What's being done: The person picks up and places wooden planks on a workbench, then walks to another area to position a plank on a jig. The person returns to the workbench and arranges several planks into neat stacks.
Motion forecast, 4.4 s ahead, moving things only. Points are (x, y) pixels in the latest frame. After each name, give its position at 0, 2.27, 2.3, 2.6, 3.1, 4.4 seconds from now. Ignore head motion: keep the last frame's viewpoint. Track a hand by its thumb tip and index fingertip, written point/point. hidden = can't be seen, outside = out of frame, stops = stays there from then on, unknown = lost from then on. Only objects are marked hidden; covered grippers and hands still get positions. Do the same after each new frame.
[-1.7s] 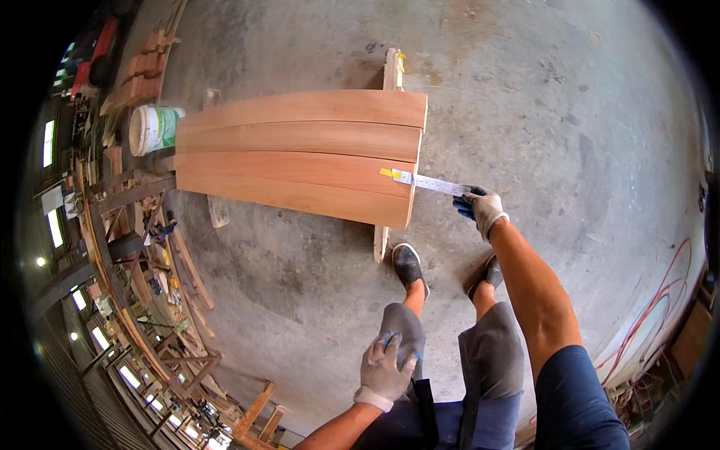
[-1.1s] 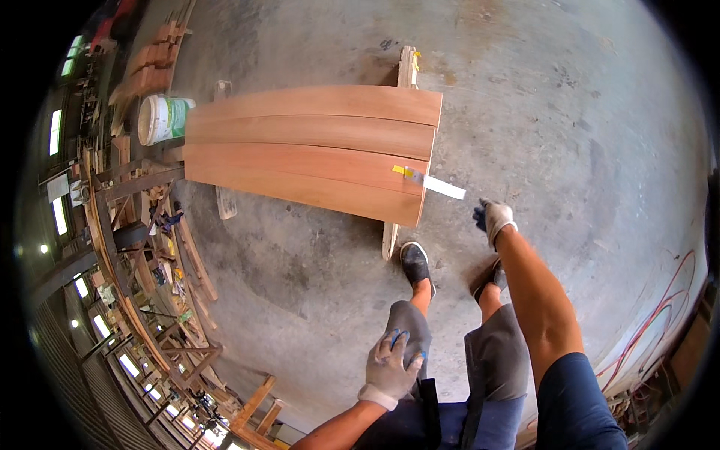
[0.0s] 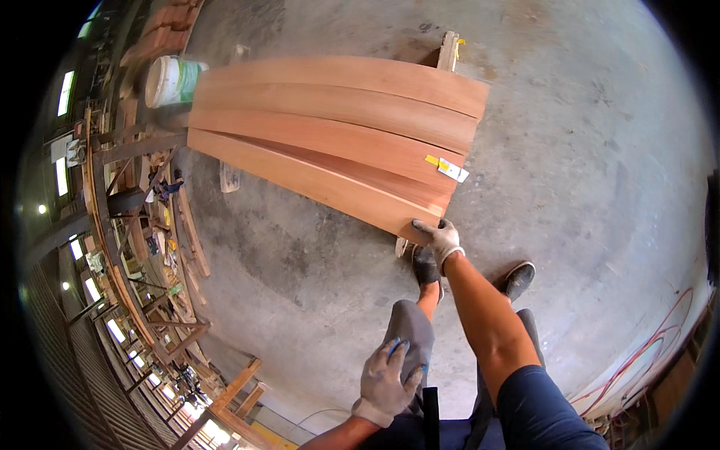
long wooden plank: (306, 180) outside outside outside outside outside
left hand: (419, 369)/(405, 344) outside outside outside outside outside
right hand: (415, 221)/(426, 216) (599, 281)/(592, 270) (597, 275)/(590, 261) (505, 358)/(502, 328) (337, 423)/(348, 409) outside/(321, 447)

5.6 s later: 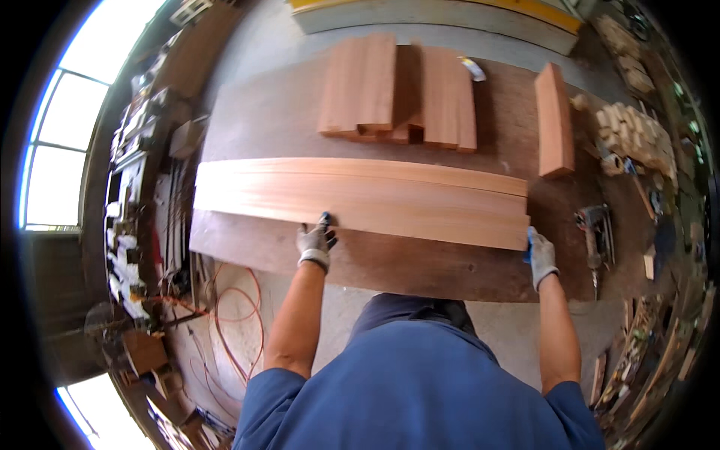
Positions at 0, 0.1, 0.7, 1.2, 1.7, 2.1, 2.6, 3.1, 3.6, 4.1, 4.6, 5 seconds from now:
long wooden plank: (360, 206) (355, 208) (338, 230) (345, 260) (339, 253) (335, 227) (343, 202) (337, 200) (357, 205) (363, 200) stops
left hand: (324, 215)/(307, 219) (326, 216)/(305, 222) (331, 233)/(329, 232) (343, 270)/(341, 269) (334, 262)/(338, 265) (342, 229)/(347, 236) (344, 212)/(345, 224) (342, 211)/(338, 220) (324, 216)/(324, 217) (325, 220)/(327, 224) (383, 261)/(374, 254) (381, 264)/(376, 254)
right hand: (529, 228)/(524, 238) (525, 220)/(522, 225) (518, 236)/(522, 241) (515, 297)/(526, 277) (512, 285)/(524, 263) (527, 241)/(525, 248) (534, 223)/(533, 220) (525, 220)/(530, 218) (511, 224)/(513, 219) (518, 236)/(526, 230) outside/(433, 444) outside

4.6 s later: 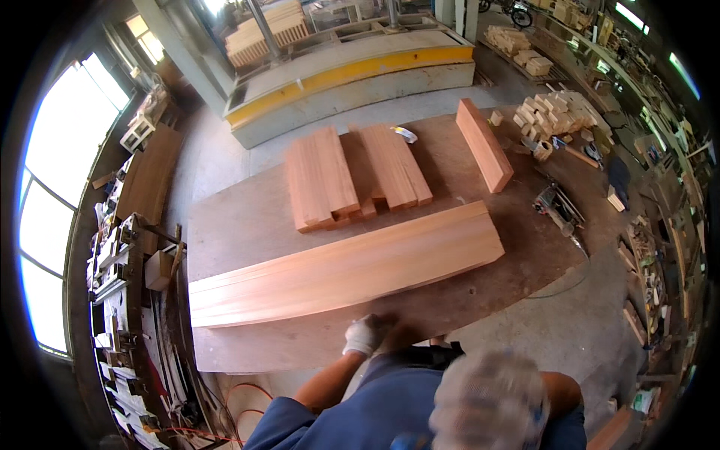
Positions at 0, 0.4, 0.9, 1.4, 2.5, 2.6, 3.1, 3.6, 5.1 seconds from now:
left hand: (391, 325)/(380, 324) (391, 329)/(382, 323) (378, 318)/(371, 315) (400, 377)/(391, 370) (503, 395)/(501, 391) (506, 397)/(505, 392) (526, 447)/(522, 444) (516, 441)/(513, 438) outside
right hand: (543, 364)/(527, 366) outside outside unknown

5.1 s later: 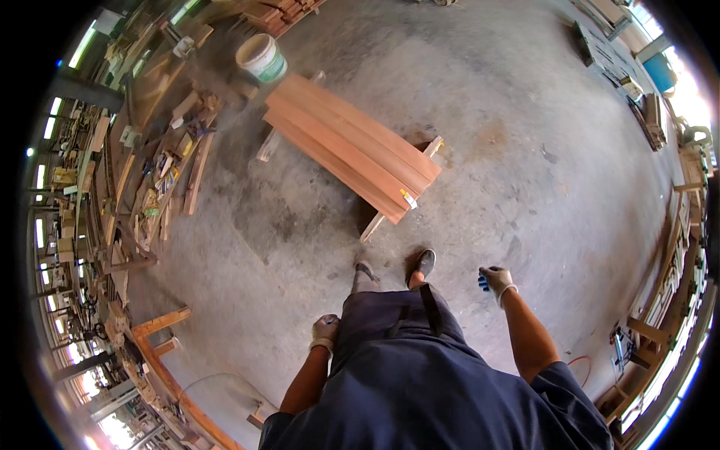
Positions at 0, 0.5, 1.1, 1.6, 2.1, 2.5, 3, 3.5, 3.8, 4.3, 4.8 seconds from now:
long wooden plank: (369, 123) (369, 123) (369, 123) (369, 123) (369, 123) (387, 130) (388, 127) (388, 131) (388, 129) (388, 127) (411, 120)
left hand: (336, 319)/(335, 317) (350, 296)/(351, 296) (363, 313)/(365, 315) (421, 290)/(411, 292) (430, 277)/(417, 274) (429, 275)/(417, 269) (429, 275)/(416, 269) (430, 272)/(417, 267) (430, 271)/(417, 267) (429, 268)/(416, 263) (440, 216)/(433, 220)
right hand: (479, 269)/(479, 275) (479, 272)/(479, 278) (476, 234)/(478, 241) (477, 214)/(478, 220) (444, 189)/(444, 198) (444, 172)/(441, 178) (435, 167)/(442, 168) (437, 171)/(440, 178) (428, 167)/(435, 171) (428, 163)/(428, 168) (497, 231)/(496, 230)

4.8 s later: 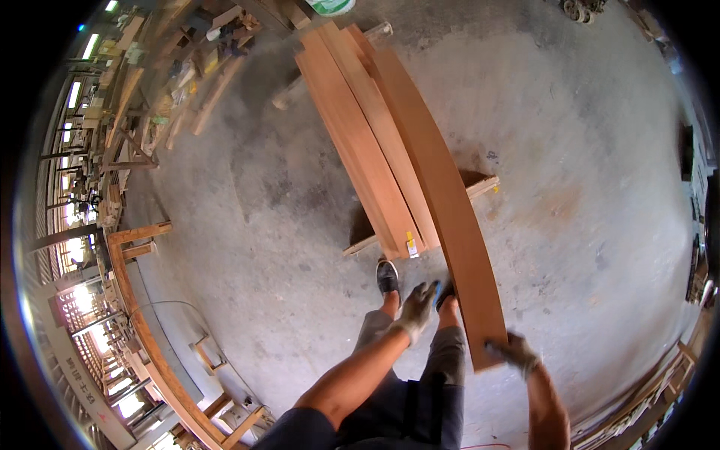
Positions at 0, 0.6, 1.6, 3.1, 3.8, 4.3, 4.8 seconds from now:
long wooden plank: (447, 197) (454, 355) (249, 435) (249, 448) (237, 432) (216, 419) (212, 408)
long wooden plank: hidden hidden (296, 394) (289, 418) (258, 407) (233, 397) (226, 390)
left hand: (435, 290)/(428, 282) (461, 294)/(464, 286) (292, 397)/(297, 384) (254, 424)/(252, 414) (243, 414)/(242, 408) (210, 401)/(210, 396) (201, 396)/(200, 391)
right hand: (485, 347)/(488, 339) outside/(491, 440) (521, 330)/(513, 293) (200, 334)/(192, 325) (179, 356)/(174, 346) (175, 353)/(170, 347) (166, 350)/(158, 345)

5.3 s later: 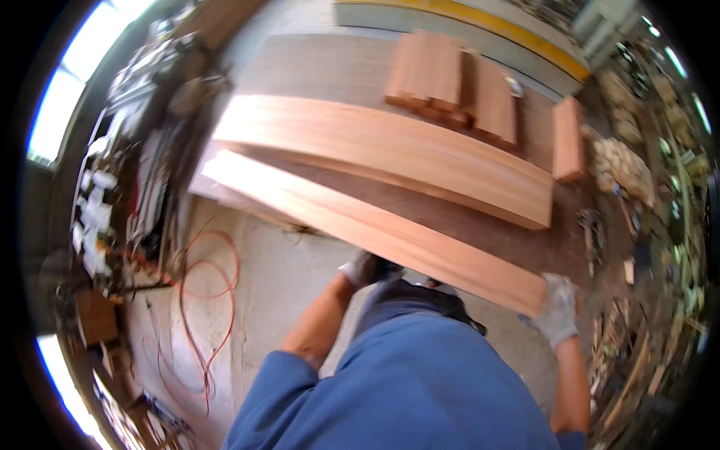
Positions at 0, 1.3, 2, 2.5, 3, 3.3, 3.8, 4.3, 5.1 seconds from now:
long wooden plank: (377, 231) (392, 232) (397, 250) (381, 249) (369, 244) (378, 232) (381, 207) (371, 199) (408, 220)
left hand: (386, 248)/(397, 253) (327, 210)/(327, 211) (331, 249)/(335, 244) (334, 253)/(339, 245) (354, 245)/(356, 244) (363, 228)/(363, 228) (363, 196)/(357, 209) (402, 235)/(400, 188) (405, 243)/(411, 199)
right hand: (523, 321)/(544, 280) (520, 281)/(517, 280) (525, 301)/(531, 287) (525, 307)/(533, 293) (529, 306)/(536, 290) (534, 288)/(533, 285) (541, 256)/(540, 259) (529, 250)/(537, 250) (532, 258)/(537, 254)

